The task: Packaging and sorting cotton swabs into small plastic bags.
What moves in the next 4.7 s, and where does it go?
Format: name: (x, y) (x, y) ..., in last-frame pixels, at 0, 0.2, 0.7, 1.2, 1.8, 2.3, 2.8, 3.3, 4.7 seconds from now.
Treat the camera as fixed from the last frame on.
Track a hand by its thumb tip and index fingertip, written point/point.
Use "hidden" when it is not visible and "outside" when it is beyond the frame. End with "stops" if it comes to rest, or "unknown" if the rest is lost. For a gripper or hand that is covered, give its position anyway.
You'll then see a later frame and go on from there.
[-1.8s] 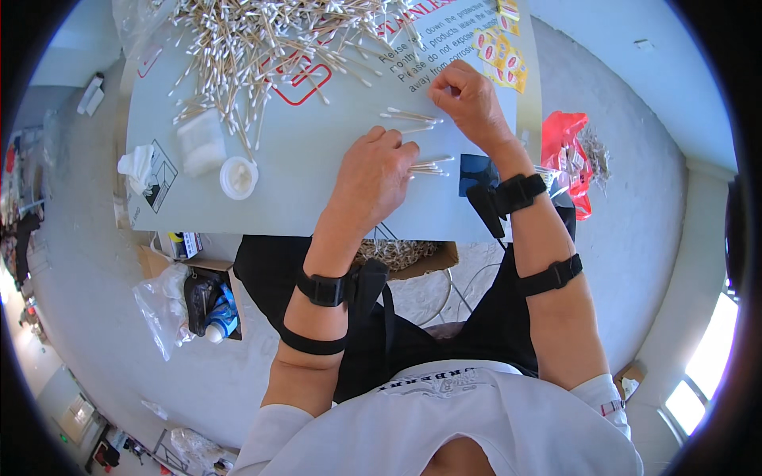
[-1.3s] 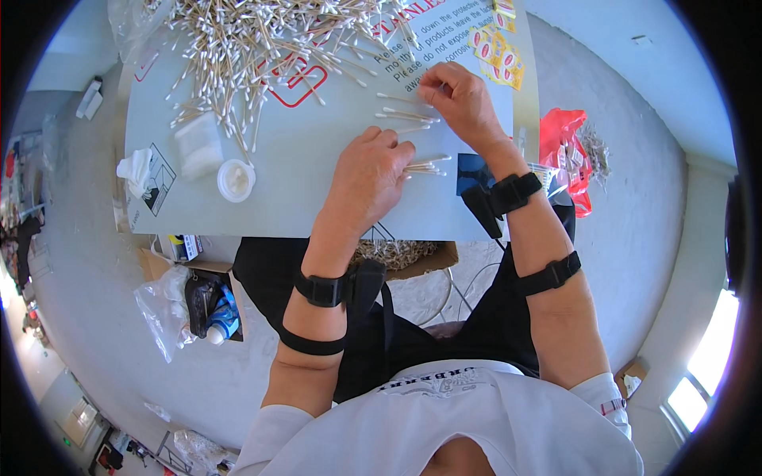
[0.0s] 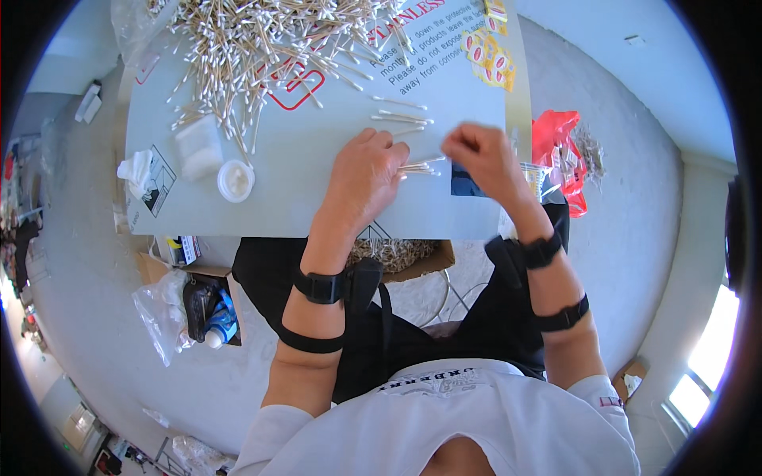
right hand: (447, 146)/(452, 148) (407, 65)/(420, 71) (437, 112)/(438, 112) (436, 153)/(444, 151) (424, 63)/(429, 66) (417, 107)/(413, 97) (419, 132)/(409, 108) (420, 142)/(411, 122) (355, 70)/(361, 69)

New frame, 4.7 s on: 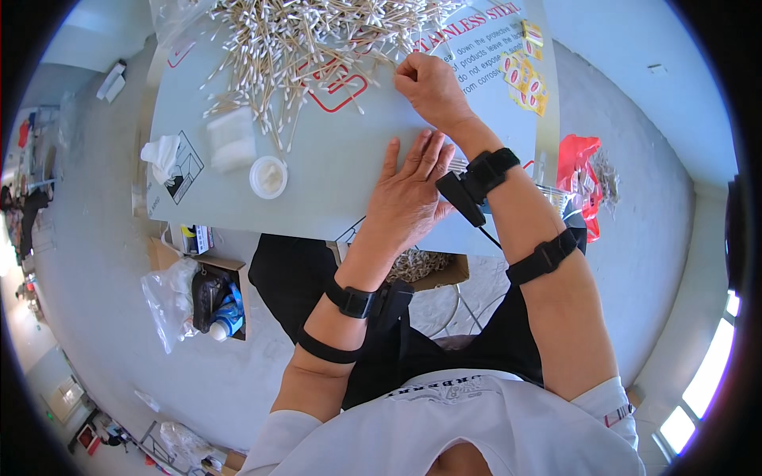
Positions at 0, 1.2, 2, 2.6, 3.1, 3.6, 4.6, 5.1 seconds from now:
bundle of cotton swabs: hidden (444, 166) (471, 169) (480, 176) (482, 179) (488, 188) stops
left hand: (448, 198)/(446, 151) (446, 179)/(433, 120) (461, 146)/(447, 117) (469, 201)/(468, 159) (471, 203)/(464, 156) (472, 182)/(476, 159) (483, 193)/(479, 150) (477, 206)/(462, 152)
right hand: (394, 79)/(399, 79) (461, 139)/(459, 127) (502, 150)/(491, 131) (494, 198)/(498, 183) (500, 195)/(506, 188) (517, 192)/(519, 172) (495, 198)/(505, 166) (495, 206)/(509, 170)

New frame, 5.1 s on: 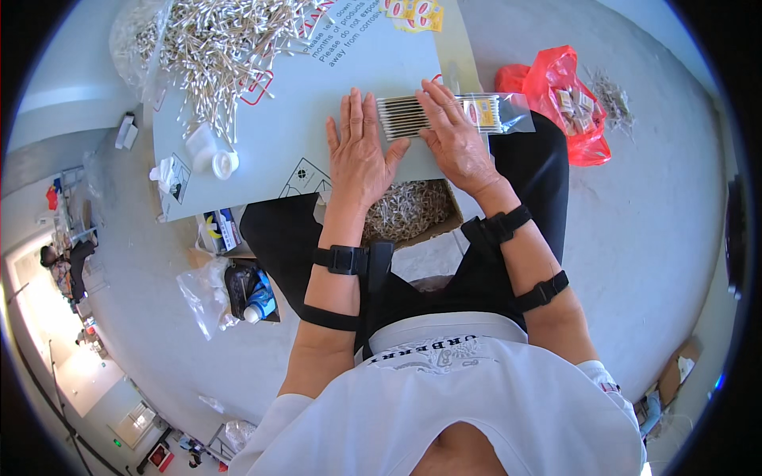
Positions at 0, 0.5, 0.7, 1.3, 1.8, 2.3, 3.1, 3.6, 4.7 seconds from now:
bundle of cotton swabs: (404, 115) (404, 116) (414, 115) (427, 114) (439, 113) (454, 111) (467, 114) (477, 112) hidden
small clear swab bag with yellow label: (485, 113) (485, 113) (485, 113) (485, 113) (478, 112) (474, 110) (484, 113) (487, 112) (451, 100)
left hand: (405, 138)/(369, 94) (372, 98)/(354, 77) (391, 96)/(374, 73) (438, 143)/(413, 95) (442, 143)/(421, 94) (467, 143)/(449, 94) (456, 97)/(442, 73) (471, 97)/(457, 73) (303, 100)/(302, 102)
right hand: (423, 132)/(419, 93) (427, 98)/(428, 72) (432, 97)/(431, 73) (437, 131)/(430, 95) (467, 125)/(482, 85) (465, 126)/(477, 88) (493, 90)/(478, 102) (503, 95)/(492, 98) (295, 59)/(307, 55)

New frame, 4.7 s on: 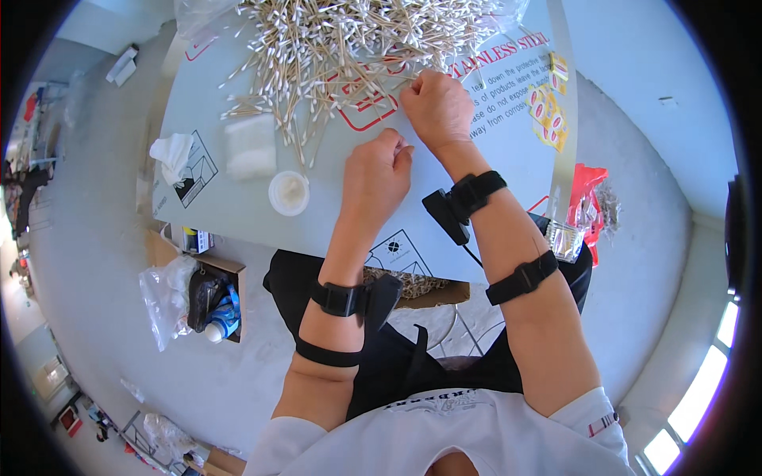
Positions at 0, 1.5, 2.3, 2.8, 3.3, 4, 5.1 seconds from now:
handful of cotton swabs: hidden hidden (420, 144) (429, 145) (440, 147) (442, 147) (453, 189)
left hand: (407, 150)/(402, 151) (425, 168)/(412, 164) (415, 158)/(402, 153) (415, 161)/(404, 149) (425, 168)/(418, 155) (424, 166)/(417, 154) (436, 188)/(457, 177)
right hand: (404, 91)/(416, 93) (424, 97)/(430, 93) (468, 145)/(474, 148) (460, 156)/(464, 149) (449, 109)/(449, 105) (467, 121)/(467, 129) (477, 210)/(471, 206)

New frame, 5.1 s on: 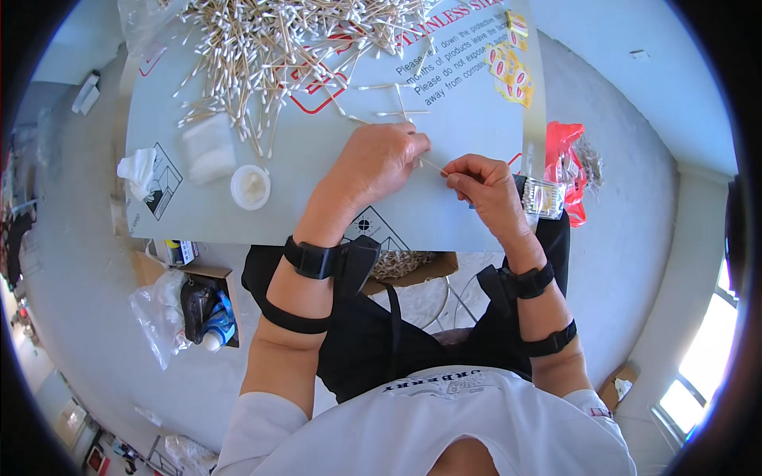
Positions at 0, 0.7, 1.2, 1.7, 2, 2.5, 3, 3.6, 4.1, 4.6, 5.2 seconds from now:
handful of cotton swabs: (421, 158) (393, 130) (380, 127) (384, 131) (395, 139) (395, 180) (395, 180) hidden hidden hidden hidden
single cotton swab: hidden (457, 172) (457, 172) (457, 172) (457, 172) (457, 172) (457, 172) (457, 172) (447, 161) (427, 141) (414, 161)
left hand: (404, 159)/(424, 146) (380, 146)/(395, 129) (361, 127)/(364, 117) (368, 136)/(363, 128) (386, 143)/(382, 135) (375, 119)/(357, 80) (393, 129)/(375, 96) (405, 146)/(406, 138) (368, 120)/(369, 89) (384, 168)/(380, 160) (397, 140)/(399, 125)
right hand: (450, 176)/(443, 174) (440, 262)/(436, 259) (425, 107)/(426, 99) (482, 148)/(486, 151) (462, 215)/(467, 212) (391, 68)/(380, 46) (376, 28)/(372, 23) (468, 156)/(466, 157) (438, 182)/(442, 160) (441, 154)/(445, 125) (425, 164)/(428, 159)

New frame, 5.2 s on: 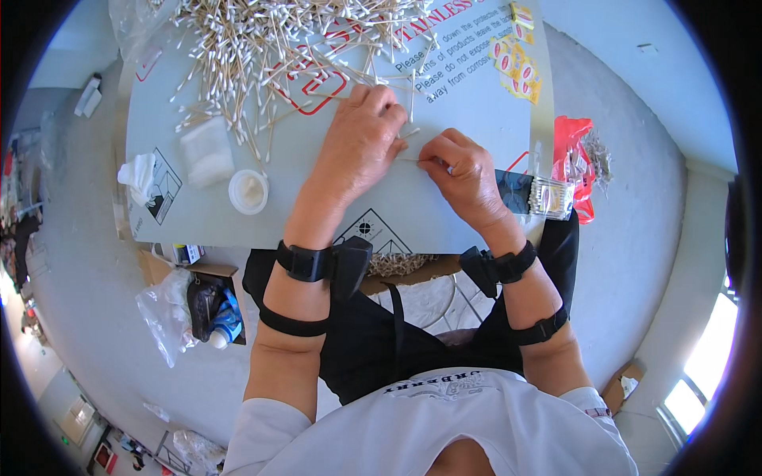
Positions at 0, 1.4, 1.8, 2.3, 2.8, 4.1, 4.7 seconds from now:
small bunch of cotton swabs: (402, 138) (415, 156) (423, 150) (427, 151) (440, 163) (421, 165) (421, 165)
left hand: (398, 139)/(400, 124) (397, 158)/(396, 150) (404, 158)/(403, 145) (399, 164)/(401, 145) (416, 165)/(413, 154) (368, 135)/(368, 129) (373, 135)/(371, 108)
right hand: (427, 164)/(430, 159) (442, 117)/(442, 112) (446, 114)/(444, 108) (444, 122)/(443, 115) (437, 167)/(437, 156) (396, 98)/(395, 94) (430, 98)/(428, 89)

